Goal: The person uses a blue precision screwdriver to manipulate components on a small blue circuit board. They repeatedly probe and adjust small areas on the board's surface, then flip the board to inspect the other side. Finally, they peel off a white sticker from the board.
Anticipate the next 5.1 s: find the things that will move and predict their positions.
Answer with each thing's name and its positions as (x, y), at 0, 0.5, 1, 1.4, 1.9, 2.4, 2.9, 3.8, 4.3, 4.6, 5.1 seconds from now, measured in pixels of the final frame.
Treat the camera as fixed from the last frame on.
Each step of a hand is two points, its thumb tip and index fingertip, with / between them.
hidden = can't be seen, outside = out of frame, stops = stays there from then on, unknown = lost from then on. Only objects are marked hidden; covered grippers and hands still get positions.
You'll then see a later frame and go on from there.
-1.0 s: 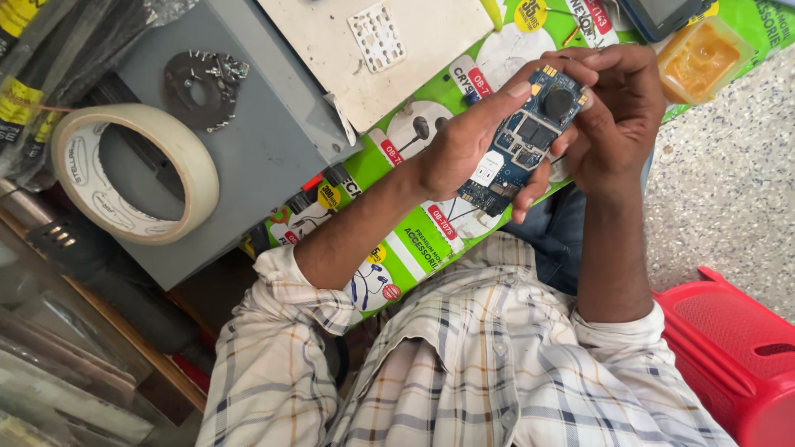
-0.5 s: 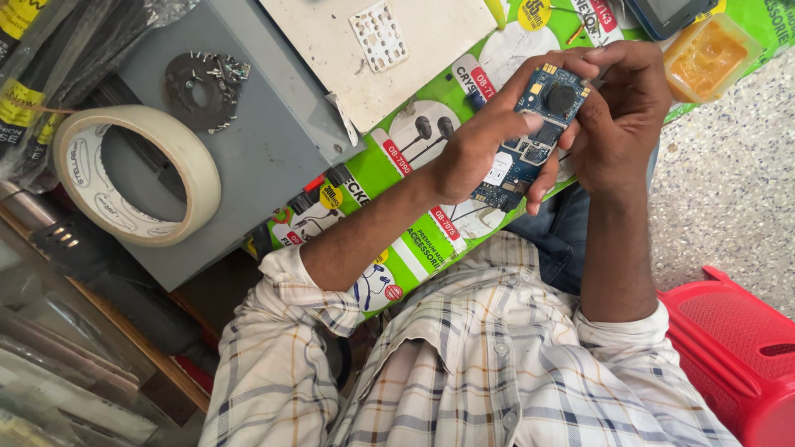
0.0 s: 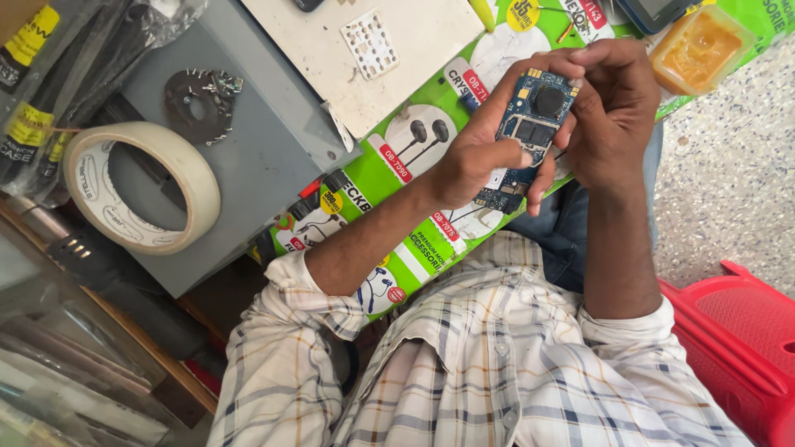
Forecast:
small blue circuit board: (528, 139) (519, 123) (521, 112) (513, 106) (508, 103) (503, 98) (504, 104) (512, 118) (512, 113) stops
metal shield cover with white label: hidden hidden hidden (634, 90) (612, 81) (577, 107) (584, 115) (538, 105) (536, 94) (536, 93) (571, 96)
left hand: (530, 163)/(567, 69) (479, 59)/(559, 48) (460, 50)/(555, 26) (446, 51)/(543, 20) (434, 51)/(536, 16) (553, 108)/(530, 21) (515, 71)/(532, 28) (529, 112)/(556, 65) (519, 105)/(547, 51) (523, 108)/(547, 55) (498, 61)/(545, 50)
right hand: (572, 79)/(587, 60) (570, 86)/(597, 60) (541, 153)/(558, 108) (614, 108)/(671, 71) (591, 95)/(632, 70) (554, 125)/(615, 77) (560, 151)/(591, 83) (520, 136)/(550, 80) (519, 128)/(559, 84) (520, 122)/(561, 79) (554, 121)/(607, 72)

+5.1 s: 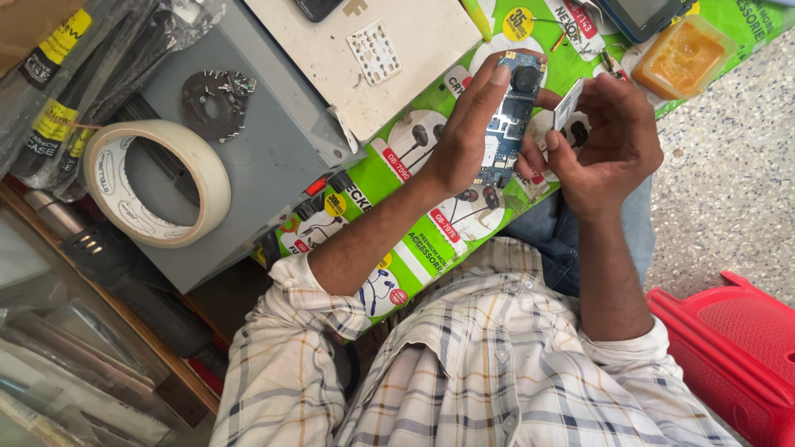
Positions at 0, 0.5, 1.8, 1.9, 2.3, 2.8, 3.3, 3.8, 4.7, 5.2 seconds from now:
small blue circuit board: (509, 118) (511, 124) (512, 119) (512, 118) (514, 123) (514, 127) (511, 125) (512, 124) (535, 122) (549, 126)
metal shield cover with white label: (566, 106) (514, 125) (553, 125) (546, 127) (528, 129) (522, 128) (514, 127) (513, 122) (537, 120) (547, 130)
left hand: (495, 73)/(540, 62) (500, 80)/(539, 75) (492, 78)/(534, 58) (496, 75)/(532, 62) (498, 83)/(534, 62) (500, 91)/(545, 71) (493, 118)/(544, 70) (496, 123)/(540, 62) (522, 134)/(551, 80) (528, 143)/(565, 83)
right hand: (550, 129)/(600, 83) (518, 149)/(525, 120) (550, 143)/(573, 95) (537, 148)/(563, 94) (512, 162)/(556, 117) (492, 160)/(525, 120) (491, 156)/(517, 118) (502, 146)/(517, 122) (548, 130)/(574, 91) (577, 122)/(591, 106)

